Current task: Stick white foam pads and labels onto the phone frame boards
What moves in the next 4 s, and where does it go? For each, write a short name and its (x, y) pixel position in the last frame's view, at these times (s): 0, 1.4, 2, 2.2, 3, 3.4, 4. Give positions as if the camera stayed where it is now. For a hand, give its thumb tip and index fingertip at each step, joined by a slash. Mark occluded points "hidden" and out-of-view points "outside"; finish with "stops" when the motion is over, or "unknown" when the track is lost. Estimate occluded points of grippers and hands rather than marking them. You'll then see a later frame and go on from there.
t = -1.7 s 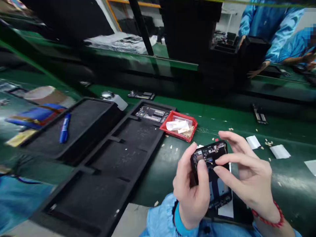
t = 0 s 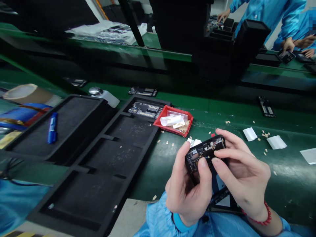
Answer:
black phone frame with circuit board: (209, 169) (212, 166) (212, 168) (216, 172) (215, 173) (213, 176) (211, 173)
left hand: (201, 159)/(185, 144) (217, 156)/(219, 157) (214, 153)/(216, 153) (224, 163)/(224, 160) (221, 160)/(223, 163) (217, 157)/(224, 158) (212, 153)/(216, 150)
right hand: (212, 161)/(213, 157) (223, 132)/(218, 127) (229, 140)/(228, 139) (225, 134)/(223, 133) (226, 137)/(223, 138) (225, 158)/(222, 160) (227, 152)/(228, 157)

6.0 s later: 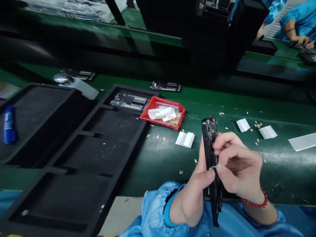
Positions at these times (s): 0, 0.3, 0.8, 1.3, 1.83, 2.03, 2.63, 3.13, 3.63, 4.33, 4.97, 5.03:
black phone frame with circuit board: (212, 170) hidden hidden hidden hidden hidden (209, 130) (239, 84) stops
black phone frame with circuit board: (166, 86) (166, 86) (166, 86) (166, 86) (166, 86) (166, 86) (166, 86) (166, 86) (174, 96) hidden hidden hidden
left hand: (216, 163)/(217, 130) (208, 167)/(219, 134) (202, 167)/(210, 134) unknown
right hand: (210, 165)/(219, 173) (209, 166)/(216, 172) (215, 177)/(217, 183) (203, 177)/(205, 181) (218, 164)/(225, 140) (217, 155)/(217, 130) (218, 124)/(217, 116) (207, 81)/(210, 76) (193, 114)/(198, 99) (196, 130)/(194, 130) (194, 130)/(192, 131) (194, 130)/(192, 132)

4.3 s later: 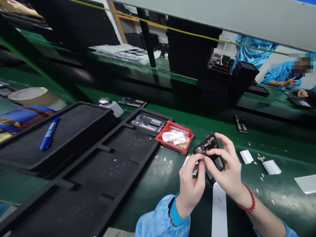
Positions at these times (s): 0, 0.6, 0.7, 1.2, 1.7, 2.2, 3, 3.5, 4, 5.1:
black phone frame with circuit board: (209, 158) (208, 160) (208, 161) (203, 175) (200, 179) (206, 178) (211, 177) (209, 179) (208, 180) (219, 179)
long white backing strip with foam pads: (219, 209) (219, 209) (219, 209) (219, 209) (219, 209) (219, 209) (219, 209) (219, 209) (219, 209) (228, 204)
left hand: (200, 161)/(206, 159) (201, 162)/(207, 161) (200, 162)/(206, 160) (187, 161)/(190, 155) (192, 164)/(189, 158) (199, 173)/(190, 163) (203, 170)/(194, 154) (201, 168)/(192, 153) (199, 167)/(190, 150) (222, 178)/(224, 176)
right hand: (208, 157)/(207, 157) (207, 156)/(205, 157) (207, 157)/(205, 158) (204, 127)/(204, 130) (216, 141)/(213, 140) (209, 171)/(209, 176) (212, 169)/(213, 175) (213, 171)/(217, 169) (212, 164)/(216, 164) (229, 181)/(230, 178)

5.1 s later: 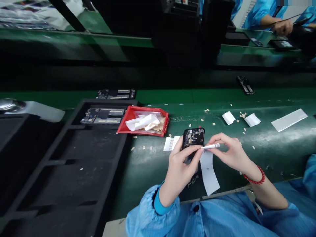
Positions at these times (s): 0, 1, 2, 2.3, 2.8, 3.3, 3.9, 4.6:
long white backing strip with foam pads: (209, 170) (207, 171) (211, 180) stops
left hand: (200, 149)/(202, 146) (197, 149)/(201, 148) (199, 143)/(199, 138) (195, 145)/(195, 140) (193, 145)/(191, 143) (193, 146)/(192, 145) (200, 149)/(200, 151) (196, 149)/(191, 136)
right hand: (209, 149)/(209, 146) (216, 148)/(211, 151) (216, 142)/(210, 141) (203, 136)/(198, 139) (199, 137)/(195, 141) (195, 138)/(193, 139) (191, 122)/(187, 124) (190, 123)/(186, 123)

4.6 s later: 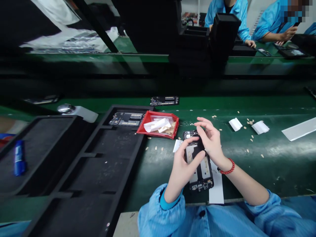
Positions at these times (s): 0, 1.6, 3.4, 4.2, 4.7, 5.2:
black phone frame with circuit board: (198, 160) (212, 167) (196, 156) (199, 155) (204, 156) (206, 157)
left hand: (203, 150)/(198, 139) (207, 168)/(202, 133) unknown
right hand: (198, 127)/(194, 127) (203, 165)/(209, 170) (198, 170)/(196, 172) (197, 168)/(200, 169) (204, 163)/(205, 167) (206, 155)/(203, 157)

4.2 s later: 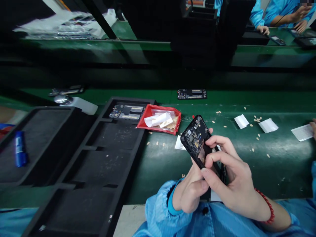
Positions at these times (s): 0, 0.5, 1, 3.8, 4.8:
black phone frame with circuit board: (202, 153) (207, 155) (209, 156) (265, 92) (265, 92)
black phone frame with circuit board: (192, 94) (192, 94) (192, 94) (240, 147) (166, 210)
right hand: (201, 171)/(205, 173) (209, 166)/(211, 171) (212, 157)/(209, 159) (209, 147)/(207, 144) (162, 117)/(165, 119)

